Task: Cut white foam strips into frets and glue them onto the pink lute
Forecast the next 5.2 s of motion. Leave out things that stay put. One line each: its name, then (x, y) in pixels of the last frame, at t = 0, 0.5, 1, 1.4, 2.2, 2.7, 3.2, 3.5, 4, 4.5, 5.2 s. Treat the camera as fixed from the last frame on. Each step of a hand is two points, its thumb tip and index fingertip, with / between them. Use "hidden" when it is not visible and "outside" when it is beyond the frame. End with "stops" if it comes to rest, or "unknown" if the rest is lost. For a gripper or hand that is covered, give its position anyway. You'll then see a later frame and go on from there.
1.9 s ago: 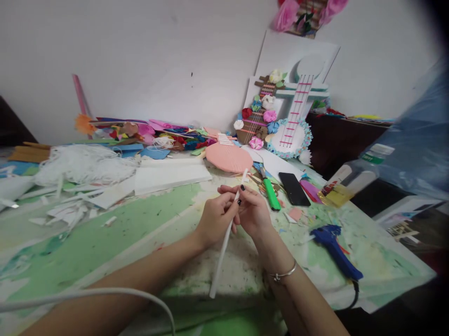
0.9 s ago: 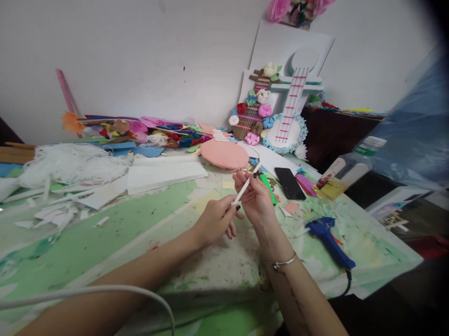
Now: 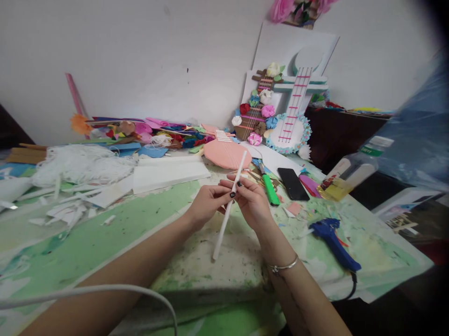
long white foam strip: (229, 205) (235, 213) (235, 216) (233, 205) (212, 173) (206, 173) (204, 173) (202, 170) (199, 168) (195, 166) (190, 163)
left hand: (239, 196)/(239, 199) (243, 203)/(239, 207) (243, 205)/(240, 208) (237, 195)/(235, 195) (224, 181)/(221, 180) (224, 183)/(220, 184) (218, 176)/(214, 175) (214, 172)/(209, 171) (209, 170)/(205, 168) (205, 167)/(201, 165) (198, 164)/(193, 162)
right hand: (237, 184)/(231, 178) (242, 178)/(234, 176) (245, 177)/(237, 172) (242, 178)/(236, 176) (224, 194)/(225, 196) (225, 195)/(229, 183) (229, 190)/(228, 184) (233, 189)/(229, 184) (235, 187)/(232, 183) (237, 186)/(235, 182) (246, 181)/(251, 189)

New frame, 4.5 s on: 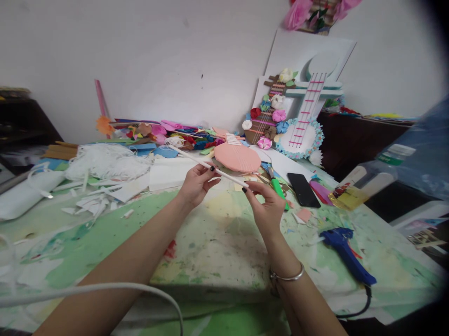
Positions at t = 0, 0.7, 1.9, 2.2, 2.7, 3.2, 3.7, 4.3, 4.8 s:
long white foam strip: (209, 167) (203, 165) (203, 171) (204, 170) (209, 166) (209, 168) (218, 172) (218, 176) (218, 176)
gold-handled scissors: hidden (266, 180) (266, 180) (266, 180) (266, 180) (270, 179) (235, 189) (231, 192) (230, 193)
green utility knife: (278, 189) (278, 189) (284, 181) (291, 195) stops
left hand: (218, 169)/(214, 167) (210, 166)/(206, 164) (209, 166)/(208, 164) (209, 167)/(208, 166) (211, 168)/(210, 164) (210, 167)/(208, 164) (215, 168)/(213, 169) (218, 169)/(215, 173) (219, 170)/(215, 173)
right hand: (249, 189)/(247, 185) (257, 184)/(261, 192) (284, 184)/(288, 181) (271, 186)/(275, 185) (267, 190)/(272, 187) (268, 188)/(273, 178) (233, 189)/(235, 192) (231, 199)/(233, 197) (229, 199)/(230, 196)

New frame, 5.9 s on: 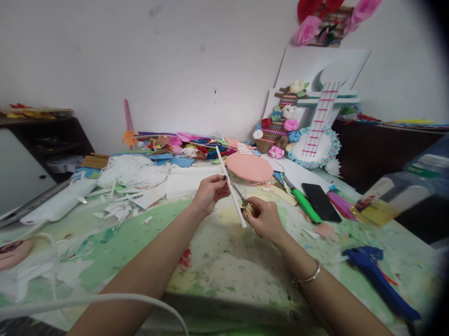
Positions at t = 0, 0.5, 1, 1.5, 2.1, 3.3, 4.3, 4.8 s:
long white foam strip: (231, 187) (236, 190) (237, 191) (237, 191) (234, 188) (236, 190) (240, 195) (241, 195)
left hand: (231, 181)/(228, 182) (237, 183)/(232, 187) (237, 185)/(234, 188) (237, 185)/(234, 187) (236, 182)/(232, 185) (238, 185)/(234, 188) (241, 187)/(238, 191) (241, 188)/(239, 191)

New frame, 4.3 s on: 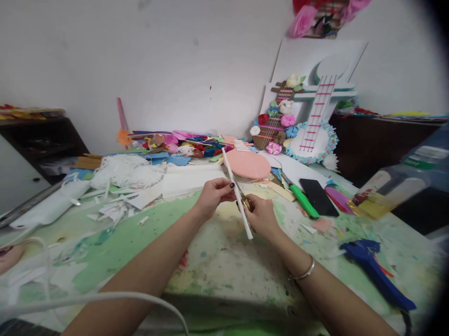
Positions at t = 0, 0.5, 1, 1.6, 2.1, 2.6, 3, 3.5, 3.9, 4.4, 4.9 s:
long white foam strip: (236, 192) (237, 192) (225, 175) (251, 210) (222, 178) (221, 176) (218, 174) (202, 165) stops
gold-handled scissors: (245, 201) (245, 200) (269, 187) (259, 192) (248, 201) (250, 200) (253, 196) (252, 196) (249, 198) stops
left hand: (237, 185)/(235, 188) (237, 185)/(235, 189) (231, 180)/(229, 179) (250, 202)/(245, 200) (217, 172)/(208, 170) (223, 175)/(219, 169) (237, 191)/(236, 189) (222, 178)/(219, 175) stops
right hand: (241, 205)/(242, 209) (242, 203)/(242, 210) (258, 184)/(259, 190) (248, 197)/(253, 194) (238, 206)/(238, 203) (238, 203)/(242, 199) (242, 200)/(245, 196) (242, 205)/(252, 201) (240, 210)/(248, 199) stops

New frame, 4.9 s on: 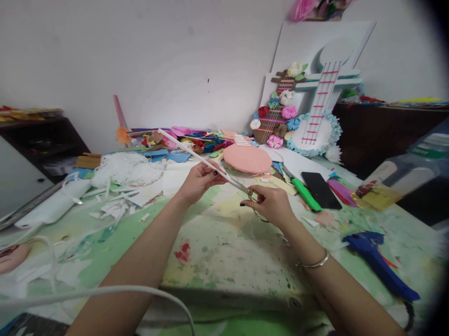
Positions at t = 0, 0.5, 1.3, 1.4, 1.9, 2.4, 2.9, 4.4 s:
long white foam strip: (199, 159) (199, 159) (207, 161) (207, 161) (207, 162) (203, 162) (208, 165) (214, 171)
left hand: (223, 172)/(219, 170) (222, 173)/(219, 170) (228, 179)/(227, 178) (229, 179)/(227, 177) (229, 179)/(227, 178) (229, 178)/(227, 177) (234, 184)/(233, 183) (240, 191)/(238, 191)

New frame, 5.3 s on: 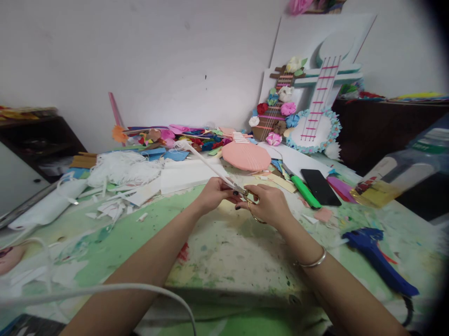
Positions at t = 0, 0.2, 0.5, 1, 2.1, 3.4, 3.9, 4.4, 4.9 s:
left hand: (243, 195)/(242, 193) (243, 197)/(243, 195) (243, 197)/(244, 195) (243, 193)/(242, 189) (238, 187)/(237, 187) (243, 198)/(243, 198) (247, 197)/(245, 196) (245, 198)/(245, 198) (243, 200)/(244, 201)
right hand: (236, 206)/(245, 190) (235, 207)/(245, 193) (235, 207)/(246, 196) (235, 205)/(247, 196) (237, 202)/(250, 195) (235, 204)/(249, 195) stops

